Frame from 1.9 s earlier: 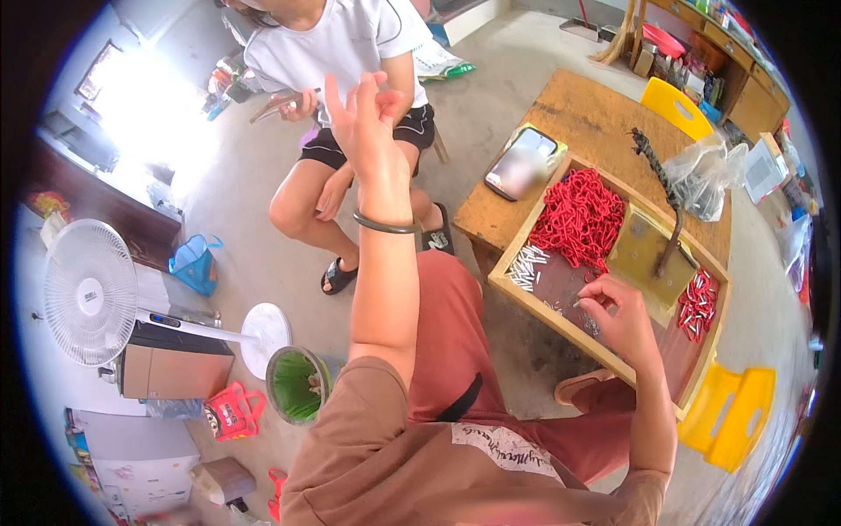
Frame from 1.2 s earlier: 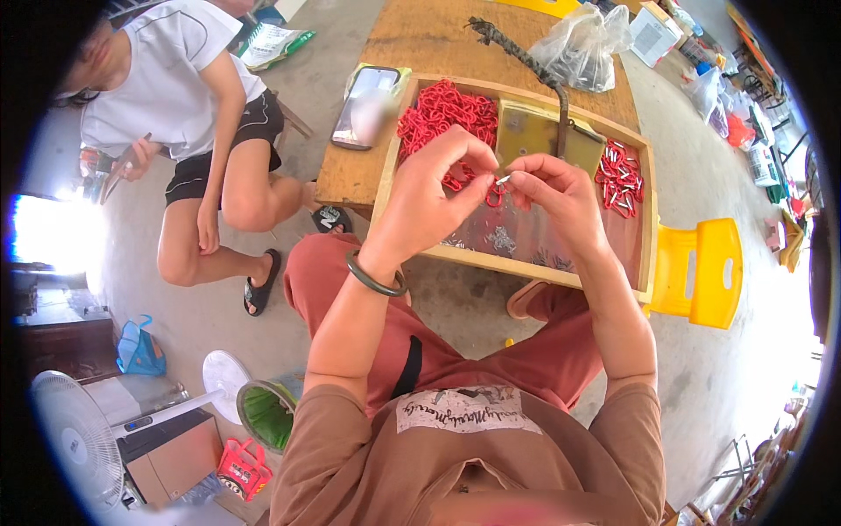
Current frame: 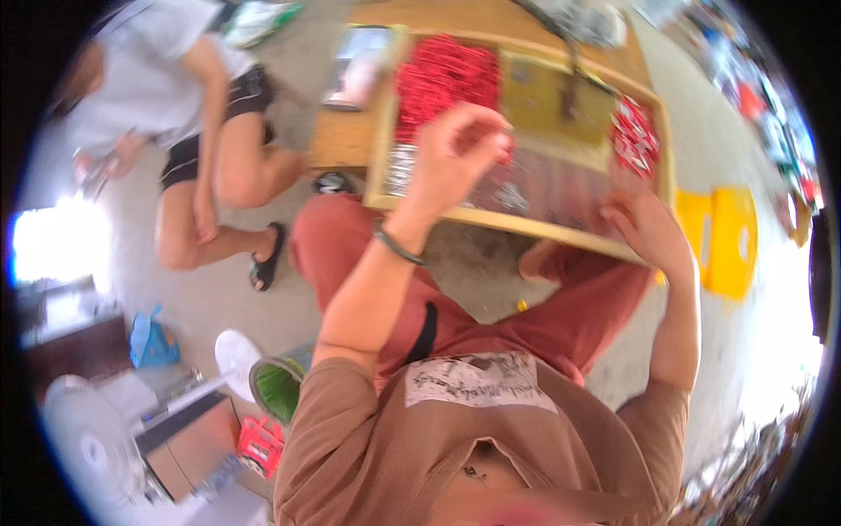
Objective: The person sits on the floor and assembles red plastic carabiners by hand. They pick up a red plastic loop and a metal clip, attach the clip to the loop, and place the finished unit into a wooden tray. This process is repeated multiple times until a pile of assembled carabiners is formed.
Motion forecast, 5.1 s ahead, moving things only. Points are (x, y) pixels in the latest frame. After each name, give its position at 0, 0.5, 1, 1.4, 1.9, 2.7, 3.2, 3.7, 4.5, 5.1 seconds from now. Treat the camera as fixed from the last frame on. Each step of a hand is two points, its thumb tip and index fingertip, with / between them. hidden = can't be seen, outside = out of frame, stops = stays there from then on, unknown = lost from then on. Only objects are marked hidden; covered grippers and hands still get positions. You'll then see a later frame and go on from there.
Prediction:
small silver metal gate clip: (505, 139) (502, 150) (514, 151) (523, 153) (534, 155) (536, 155) (533, 158) (511, 142) (475, 130) (481, 141)
left hand: (502, 139)/(502, 127) (503, 150)/(503, 137) (511, 149)/(511, 140) (521, 155)/(517, 147) (531, 162)/(528, 154) (529, 161)/(528, 155) (530, 165)/(528, 160) (503, 152)/(502, 151) (475, 128)/(475, 128) (478, 145)/(473, 141)
right hand: (614, 212)/(613, 210) (573, 198)/(567, 191) (553, 192)/(552, 189) (550, 182)/(552, 180) (552, 146)/(549, 142) (548, 153)/(543, 150) (543, 158)/(541, 152) (537, 157)/(525, 146) (513, 201)/(507, 187) (507, 190)/(506, 183)

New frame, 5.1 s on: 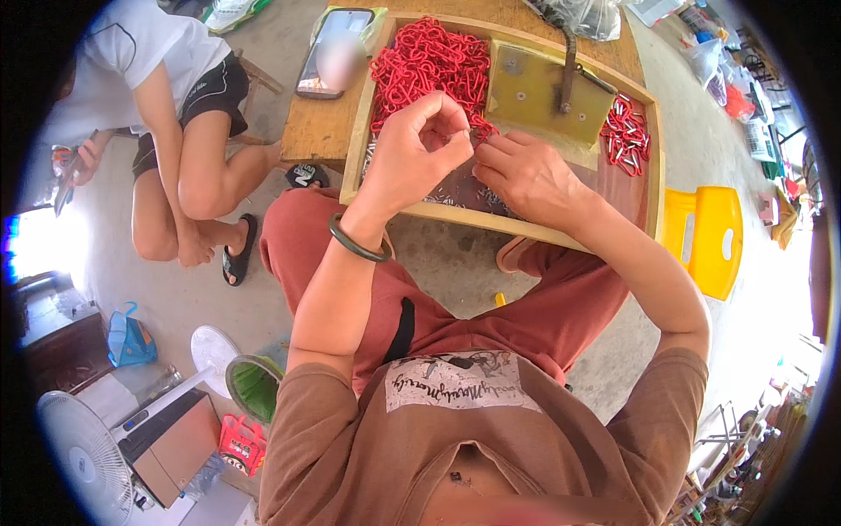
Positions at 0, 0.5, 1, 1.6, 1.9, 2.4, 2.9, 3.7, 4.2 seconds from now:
small silver metal gate clip: (468, 134) (455, 145) (464, 146) (465, 145) (465, 147) (478, 124) (490, 126) (497, 129) (498, 132)
left hand: (464, 139)/(460, 134) (462, 154)/(457, 141) (465, 152)/(464, 140) (466, 153)/(466, 139) (478, 153)/(473, 134) (476, 132)/(475, 122) (473, 134)/(481, 125) stops
right hand: (494, 184)/(493, 177) (502, 150)/(505, 142) (504, 152)/(506, 142) (503, 154)/(505, 141) (498, 159)/(490, 143) (506, 124)/(506, 125) (504, 126)/(499, 128) (507, 135)/(508, 128) (507, 133)/(502, 138)

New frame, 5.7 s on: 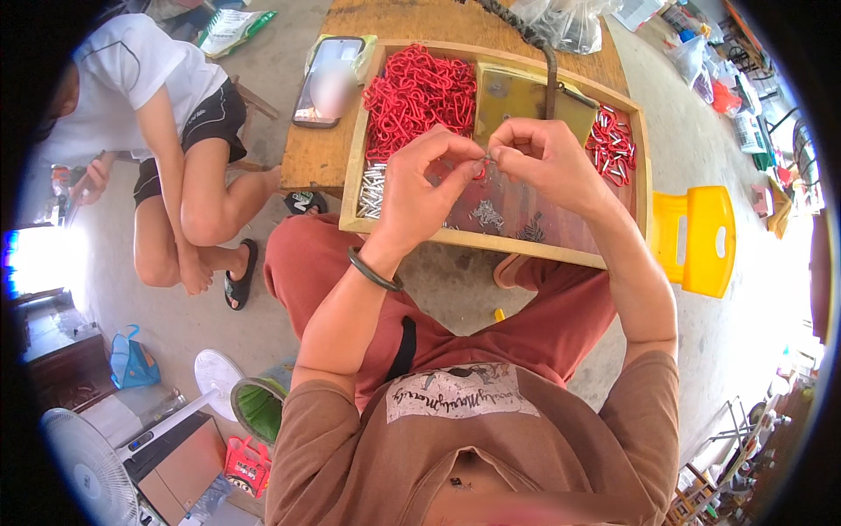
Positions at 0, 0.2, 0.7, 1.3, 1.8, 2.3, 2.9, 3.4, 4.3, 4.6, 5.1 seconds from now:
small silver metal gate clip: (486, 159) (483, 158) (481, 154) (499, 82) stops
red carabiner hook body: hidden hidden hidden (477, 161) (477, 161) (483, 154) (488, 144) (501, 132) (505, 75) stops
left hand: (474, 166)/(478, 154) (476, 164)/(478, 153) (478, 164)/(477, 145) (434, 122)/(432, 113) (420, 118)/(424, 110) (431, 119)/(429, 114) (484, 160)/(485, 164) (492, 143)/(492, 148) (498, 91)/(473, 86) stops
right hand: (495, 155)/(492, 157) (500, 150)/(493, 139) (497, 147)/(492, 136) (507, 70)/(505, 74) (489, 152)/(482, 138) (497, 159)/(500, 149) (500, 177)/(492, 148) (504, 153)/(497, 103) (506, 97)/(504, 58) stops

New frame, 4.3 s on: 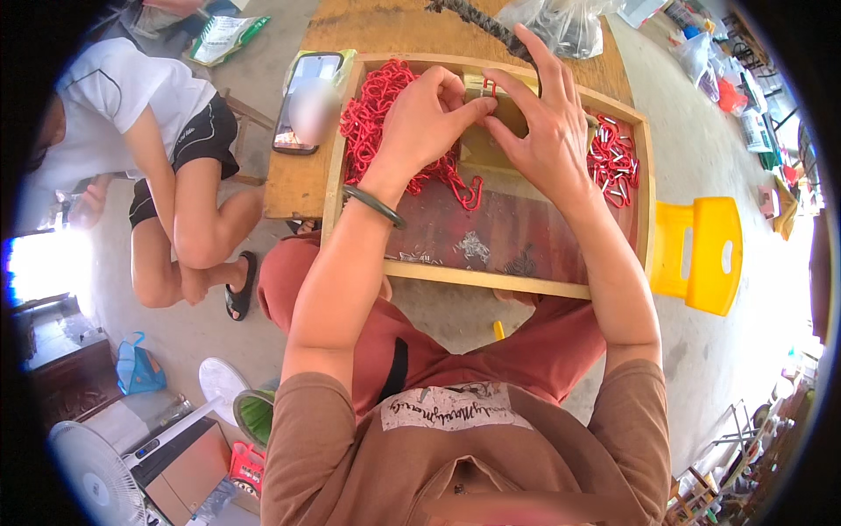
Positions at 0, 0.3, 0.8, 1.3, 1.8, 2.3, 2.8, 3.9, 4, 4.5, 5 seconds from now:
red carabiner hook body: (490, 89) (489, 91) (488, 90) (495, 85) (353, 26) (277, 4) (322, 6) (420, 38) stops
red carabiner hook body: (477, 191) (477, 191) (477, 191) (477, 191) (477, 191) (477, 191) (477, 191) (477, 191) (477, 191) (473, 196) (482, 150)
left hand: (485, 106)/(457, 101) (482, 107)/(457, 102) (481, 106)/(459, 102) (478, 103)/(475, 103) (343, 46)/(352, 53) (283, 34)/(267, 44) (319, 44)/(303, 51) (361, 118)/(364, 120) (369, 125)/(372, 126) (413, 133)/(410, 138) (474, 172)/(471, 171)
right hand: (491, 114)/(486, 72) (490, 114)/(484, 71) (489, 113)/(483, 72) (487, 111)/(498, 53) (533, 94)/(549, 51) (539, 96)/(548, 56) (545, 96)/(555, 60) (509, 204)/(513, 196) (507, 206)/(508, 198) (480, 211)/(488, 201) (499, 191)/(494, 174)

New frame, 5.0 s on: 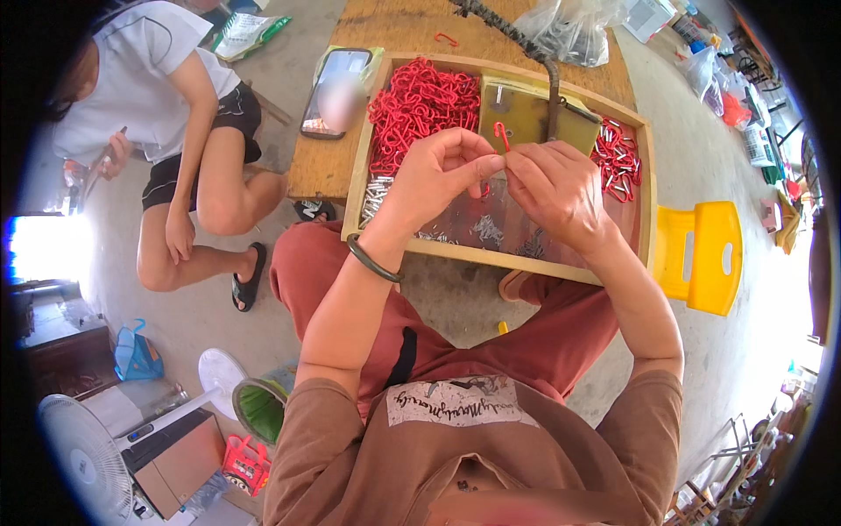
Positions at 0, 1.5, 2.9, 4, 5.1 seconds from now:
red carabiner hook body: (502, 135) (509, 88) (506, 94) stops
dark wrapped metal press lever: (531, 47) (531, 47) (491, 69) stops
left hand: (494, 156)/(491, 156) (502, 104)/(481, 100) (499, 107)/(463, 49) (496, 107)/(466, 55) (494, 106)/(460, 57)
right hand: (515, 176)/(511, 159) (512, 112)/(518, 72) (513, 98)/(492, 56) (517, 110)/(501, 52) (516, 109)/(498, 54)

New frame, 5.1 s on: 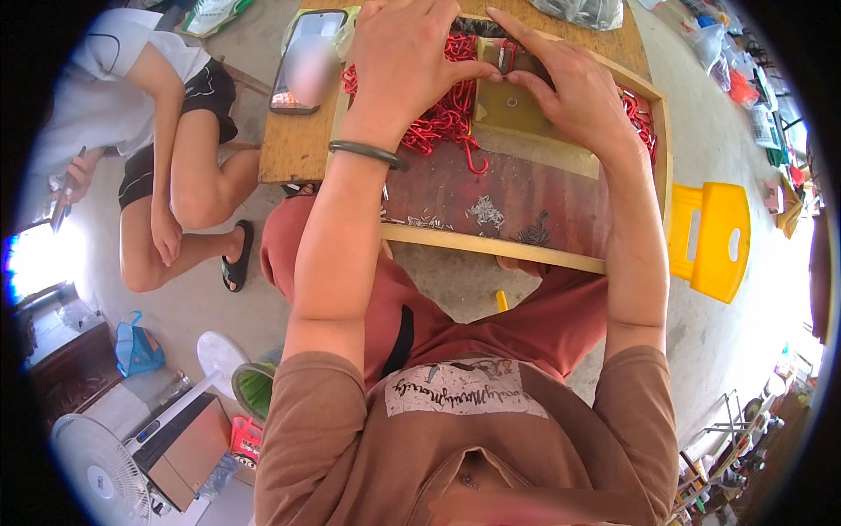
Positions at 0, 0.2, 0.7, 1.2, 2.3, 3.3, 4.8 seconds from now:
right hand: (522, 73)/(501, 8) (524, 75)/(504, 7) (515, 106)/(507, 63) (441, 211)/(435, 204) (447, 180)/(442, 172) (512, 49)/(509, 39) (508, 44)/(512, 29)

